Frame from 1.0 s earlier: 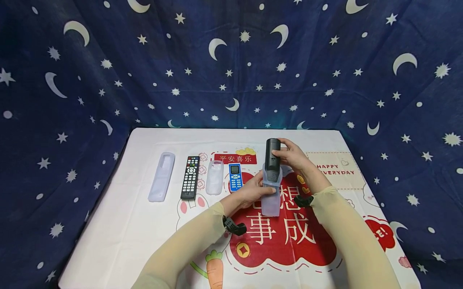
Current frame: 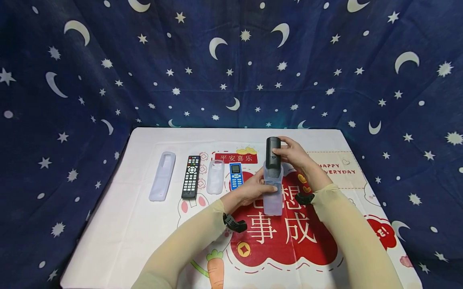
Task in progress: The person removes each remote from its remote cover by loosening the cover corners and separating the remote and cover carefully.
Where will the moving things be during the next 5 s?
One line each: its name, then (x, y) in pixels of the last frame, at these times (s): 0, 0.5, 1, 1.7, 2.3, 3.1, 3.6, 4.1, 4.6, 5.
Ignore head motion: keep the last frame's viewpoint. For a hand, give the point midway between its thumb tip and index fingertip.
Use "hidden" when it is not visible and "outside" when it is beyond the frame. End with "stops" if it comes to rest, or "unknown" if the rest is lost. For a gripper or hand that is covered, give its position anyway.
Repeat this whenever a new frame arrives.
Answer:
black remote control: (273, 161) (272, 160) (272, 160) (280, 153) (278, 155) (275, 156) stops
right hand: (276, 144) (276, 143) (275, 142) (285, 136) (282, 137) (279, 138) stops

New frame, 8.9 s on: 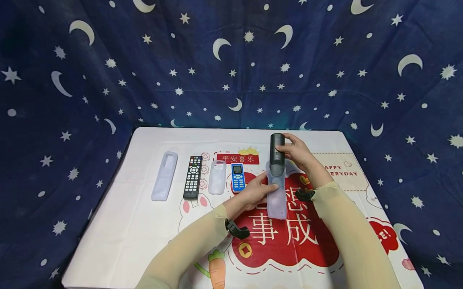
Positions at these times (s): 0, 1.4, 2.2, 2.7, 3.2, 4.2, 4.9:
black remote control: (277, 159) (276, 160) (276, 158) (278, 157) (278, 157) (291, 142) (294, 145)
long translucent remote cover: (276, 190) (274, 192) (273, 194) (273, 196) (274, 198) (269, 200) (263, 189)
left hand: (279, 179) (277, 178) (278, 179) (278, 183) (279, 185) (274, 188) (266, 179)
right hand: (281, 139) (281, 143) (282, 141) (283, 140) (283, 141) (300, 130) (301, 140)

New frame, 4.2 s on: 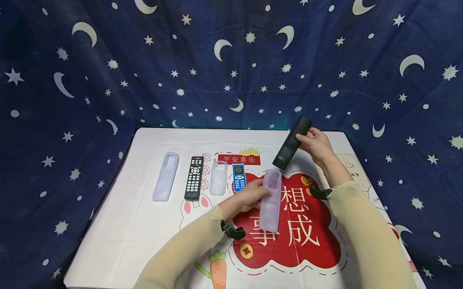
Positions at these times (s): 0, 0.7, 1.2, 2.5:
black remote control: (292, 143) (295, 146) (292, 157) (292, 178)
long translucent remote cover: (271, 201) (264, 190) (262, 186) (270, 180)
left hand: (275, 189) (267, 179) (264, 176) (269, 170)
right hand: (302, 131) (302, 141) (295, 157) (298, 188)

